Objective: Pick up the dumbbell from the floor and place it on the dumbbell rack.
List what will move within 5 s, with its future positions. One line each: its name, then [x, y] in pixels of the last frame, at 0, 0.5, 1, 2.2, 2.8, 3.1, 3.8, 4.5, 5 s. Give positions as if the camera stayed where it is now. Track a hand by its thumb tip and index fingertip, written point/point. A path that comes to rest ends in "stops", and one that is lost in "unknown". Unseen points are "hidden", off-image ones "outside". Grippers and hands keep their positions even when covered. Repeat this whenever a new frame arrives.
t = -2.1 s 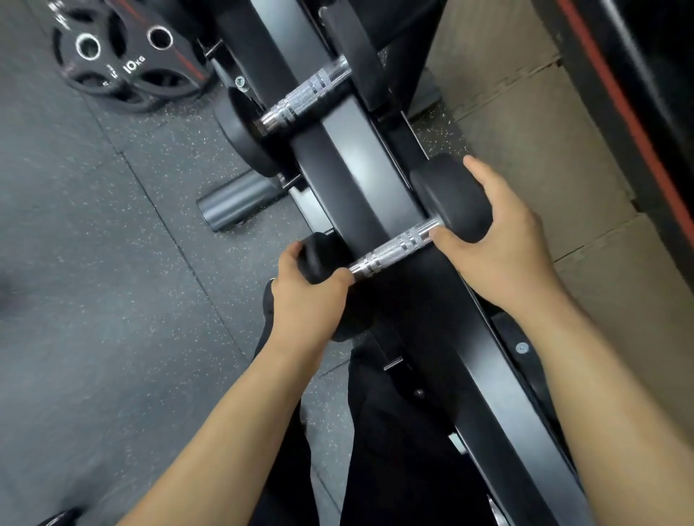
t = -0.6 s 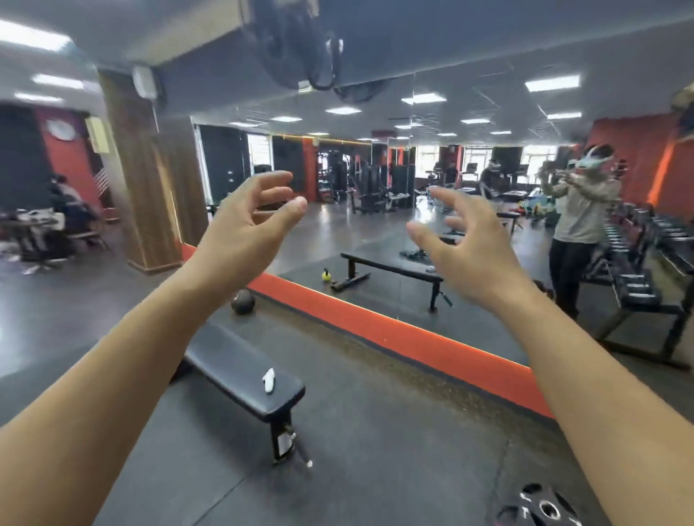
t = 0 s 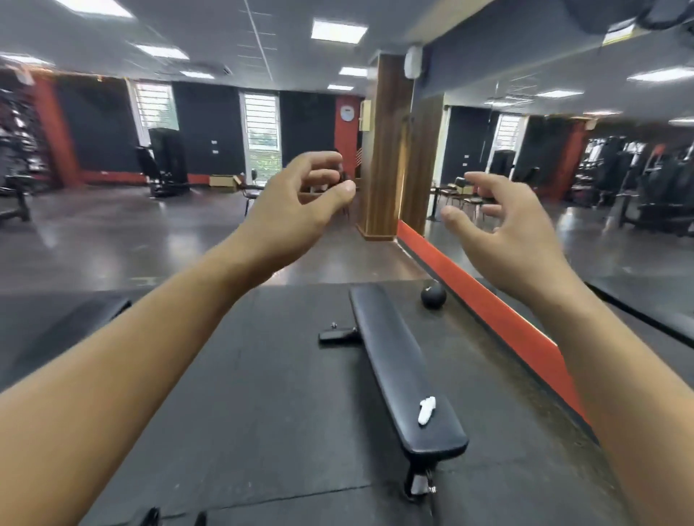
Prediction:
left hand: [352, 179]/[346, 154] [245, 176]/[240, 164] [222, 166]/[217, 157] [103, 143]/[89, 133] [63, 183]/[43, 178] [56, 219]/[36, 220] [72, 399]/[73, 421] outside outside
right hand: [445, 207]/[463, 170] [288, 178]/[298, 162] [249, 168]/[255, 156] [114, 147]/[108, 135] [46, 182]/[19, 177] [32, 223]/outside [51, 393]/[3, 415] [144, 517]/outside outside

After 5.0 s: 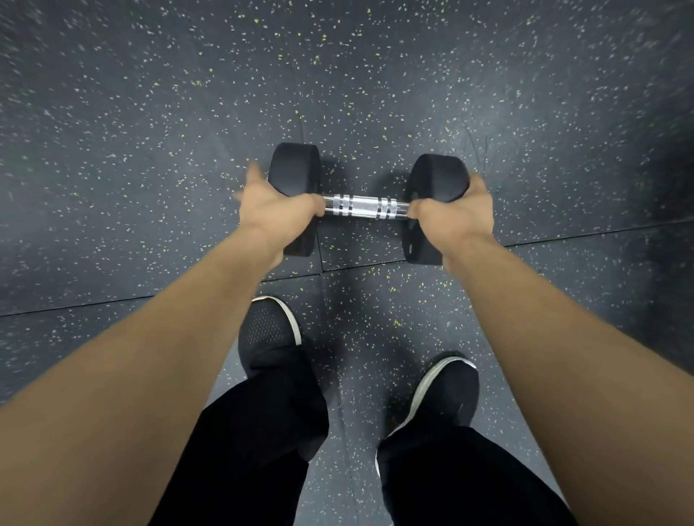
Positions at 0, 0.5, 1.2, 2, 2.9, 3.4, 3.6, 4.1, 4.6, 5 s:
black dumbbell with chrome handle: [365, 206] [360, 169] hidden hidden hidden hidden hidden hidden hidden hidden
left hand: [321, 202]/[283, 173] [230, 206]/[189, 123] unknown
right hand: [411, 208]/[443, 179] [514, 174]/[605, 53] unknown

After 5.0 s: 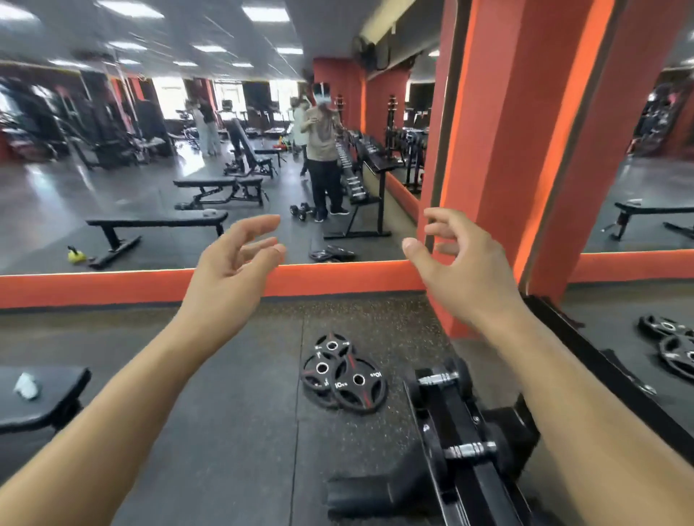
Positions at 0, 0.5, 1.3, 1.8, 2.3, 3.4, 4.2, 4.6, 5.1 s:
left hand: [281, 247]/[290, 220] outside unknown
right hand: [406, 238]/[421, 207] [36, 171]/[46, 149] outside unknown

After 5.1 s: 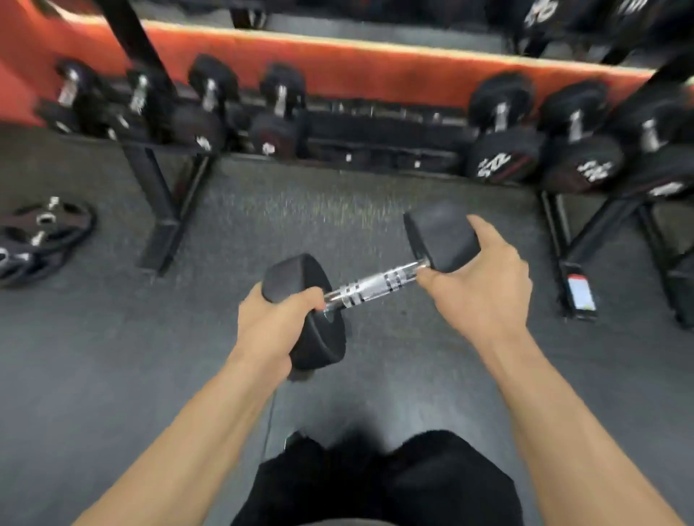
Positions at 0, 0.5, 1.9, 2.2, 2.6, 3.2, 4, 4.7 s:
black dumbbell with chrome handle: [372, 287] outside [343, 99] [347, 106] [352, 109] stops
left hand: [327, 301]/[306, 284] outside [342, 110]/[331, 118] [348, 114]/[336, 129] [308, 82]/[293, 94] outside unknown
right hand: [421, 265]/[450, 223] outside [347, 70]/[335, 60] [347, 78]/[335, 70] [322, 54]/[314, 48] outside unknown

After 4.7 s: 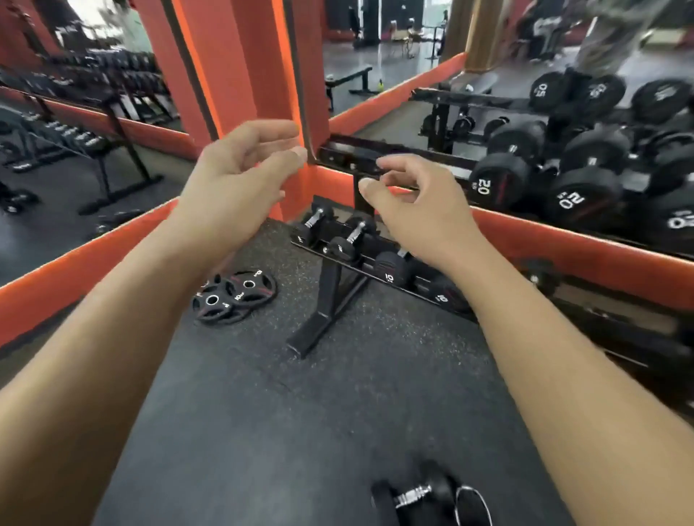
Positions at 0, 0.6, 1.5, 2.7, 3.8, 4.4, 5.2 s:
black dumbbell with chrome handle: [413, 497] [413, 497] [413, 497] [414, 491] [648, 65] [639, 148] [641, 290]
left hand: [300, 148]/[305, 128] [391, 387]/[396, 376] [402, 495]/[373, 503] [396, 493]/[385, 488] [567, 93]/[543, 54] [594, 150]/[583, 137] [625, 298]/[604, 298]
right hand: [360, 180]/[369, 163] [419, 394]/[436, 381] [422, 489]/[444, 461] [431, 481]/[445, 458] outside outside [658, 274]/[648, 259]

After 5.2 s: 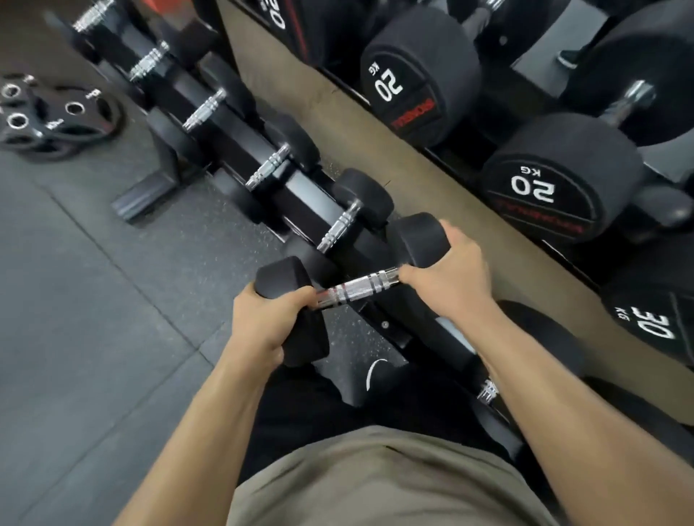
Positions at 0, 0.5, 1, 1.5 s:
black dumbbell with chrome handle: [357, 287] [387, 299] [410, 291] [415, 295]
left hand: [318, 298]/[297, 285] [363, 320]/[343, 318] [395, 317]/[375, 316] [391, 307]/[379, 313]
right hand: [389, 270]/[418, 232] [409, 277]/[415, 238] [424, 271]/[423, 235] [425, 265]/[435, 234]

